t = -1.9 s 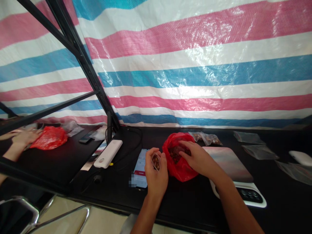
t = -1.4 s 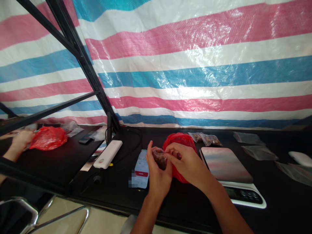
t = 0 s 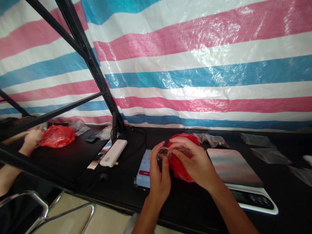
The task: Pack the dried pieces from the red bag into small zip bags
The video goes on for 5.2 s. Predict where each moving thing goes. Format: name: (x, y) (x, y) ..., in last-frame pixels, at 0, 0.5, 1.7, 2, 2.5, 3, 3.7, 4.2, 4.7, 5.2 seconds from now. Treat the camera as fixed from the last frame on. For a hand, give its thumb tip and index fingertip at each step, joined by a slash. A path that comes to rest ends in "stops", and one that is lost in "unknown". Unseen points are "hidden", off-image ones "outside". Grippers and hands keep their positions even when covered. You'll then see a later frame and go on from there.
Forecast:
small zip bag of dried pieces: (164, 156) (165, 159) (167, 161) (169, 161) (171, 162) (206, 155) (234, 167) (234, 167) (234, 167) (218, 157)
left hand: (165, 156)/(163, 145) (165, 154)/(166, 150) (166, 152)/(167, 154) (169, 153)/(170, 154) (166, 153)/(166, 156) (164, 168)/(164, 149) (175, 167)/(184, 169) (177, 168)/(184, 170) (174, 167)/(181, 170) (177, 167)/(183, 170)
right hand: (173, 149)/(169, 141) (173, 150)/(167, 145) (172, 154)/(168, 145) (172, 153)/(167, 145) (169, 154)/(165, 143) (206, 141)/(206, 128) (254, 136)/(248, 133) (245, 150)/(239, 150) (237, 154)/(241, 160) (214, 163)/(210, 156)

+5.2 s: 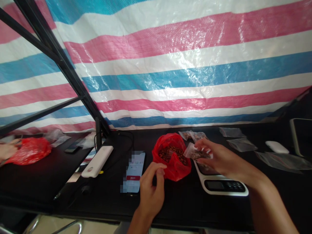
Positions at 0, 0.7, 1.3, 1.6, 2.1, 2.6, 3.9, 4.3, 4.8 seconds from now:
small zip bag of dried pieces: (197, 153) (171, 166) (170, 165) (170, 164) (169, 166) (167, 161) (179, 151) (179, 152) (168, 145)
left hand: (160, 167)/(167, 170) (167, 165)/(168, 171) (172, 165)/(172, 172) (171, 164)/(172, 170) (169, 163)/(168, 170) (163, 162)/(161, 171) (156, 171)/(166, 171) (158, 174)/(165, 169) (161, 154)/(161, 148)
right hand: (195, 159)/(191, 152) (174, 168)/(170, 167) (175, 166)/(177, 173) (170, 167)/(173, 173) (167, 167)/(172, 177) (171, 160)/(173, 163) (182, 152)/(177, 148) (181, 154)/(175, 150) (165, 149)/(162, 140)

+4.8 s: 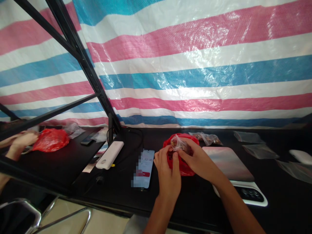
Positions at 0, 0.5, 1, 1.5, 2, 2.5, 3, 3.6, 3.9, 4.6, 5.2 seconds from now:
small zip bag of dried pieces: (181, 145) (174, 148) (179, 150) (225, 156) (230, 159) (230, 159) (228, 156) (198, 149) (194, 151) (198, 150) (225, 160)
left hand: (173, 154)/(173, 147) (166, 141)/(169, 142) (173, 145)/(174, 145) (173, 150)/(180, 154) (178, 153)/(184, 159) (178, 154)/(184, 161) (178, 154)/(184, 161) stops
right hand: (178, 149)/(174, 140) (178, 143)/(176, 142) (180, 145)/(178, 143) (219, 158)/(217, 154) (233, 142)/(228, 136) (234, 141)/(228, 138) (221, 156)/(221, 146) (194, 151)/(189, 143) (193, 151)/(187, 143) (197, 149)/(190, 144) (225, 151)/(220, 139)

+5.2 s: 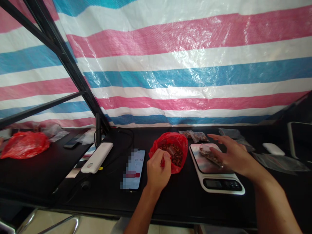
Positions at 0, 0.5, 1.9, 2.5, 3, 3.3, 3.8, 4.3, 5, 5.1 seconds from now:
small zip bag of dried pieces: (211, 156) (212, 156) (184, 147) (195, 145) (212, 152) (215, 155) (215, 155) (213, 151) (186, 148) (184, 148)
right hand: (210, 147)/(207, 136) (220, 136)/(214, 132) (185, 148)/(178, 140) (193, 143)/(188, 137) (214, 147)/(207, 136) (222, 141)/(213, 133) (219, 144)/(209, 137) (210, 154)/(205, 142) (184, 148)/(177, 140) (183, 148)/(177, 140)

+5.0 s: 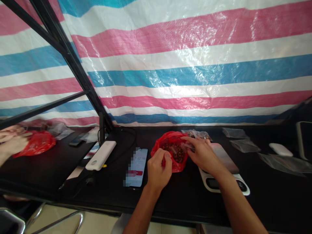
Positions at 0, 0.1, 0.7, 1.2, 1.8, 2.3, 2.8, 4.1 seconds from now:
small zip bag of dried pieces: (188, 147) (186, 147) (187, 143) (212, 149) (214, 154) (214, 154) (211, 150) (168, 153)
left hand: (166, 153)/(170, 160) (165, 153)/(170, 160) (164, 153)/(170, 160) (163, 153)/(169, 160) (165, 154)/(169, 160) (165, 153)/(170, 160) (166, 154)/(171, 159) (161, 144)/(164, 146)
right hand: (187, 147)/(180, 139) (185, 147)/(179, 139) (186, 143)/(178, 135) (210, 149)/(202, 139) (224, 141)/(216, 134) (218, 145)/(210, 137) (205, 144)/(201, 135) (174, 141)/(173, 135)

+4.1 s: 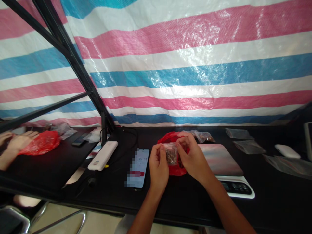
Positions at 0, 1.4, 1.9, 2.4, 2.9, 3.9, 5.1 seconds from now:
small zip bag of dried pieces: (170, 154) (172, 154) (221, 138) stops
empty small zip bag: (250, 147) (250, 147) (250, 147) (248, 142) (174, 150) (160, 156) hidden
left hand: (163, 145)/(166, 147) (167, 149)/(168, 152) (158, 148)/(161, 144) (158, 150)/(163, 148) (177, 154)/(169, 139) (168, 155)/(161, 149) unknown
right hand: (176, 142)/(175, 136) (171, 150)/(167, 141) (215, 129)/(215, 127) (244, 144)/(241, 144) (177, 158)/(167, 151) (175, 150)/(171, 145) (182, 159)/(174, 155)

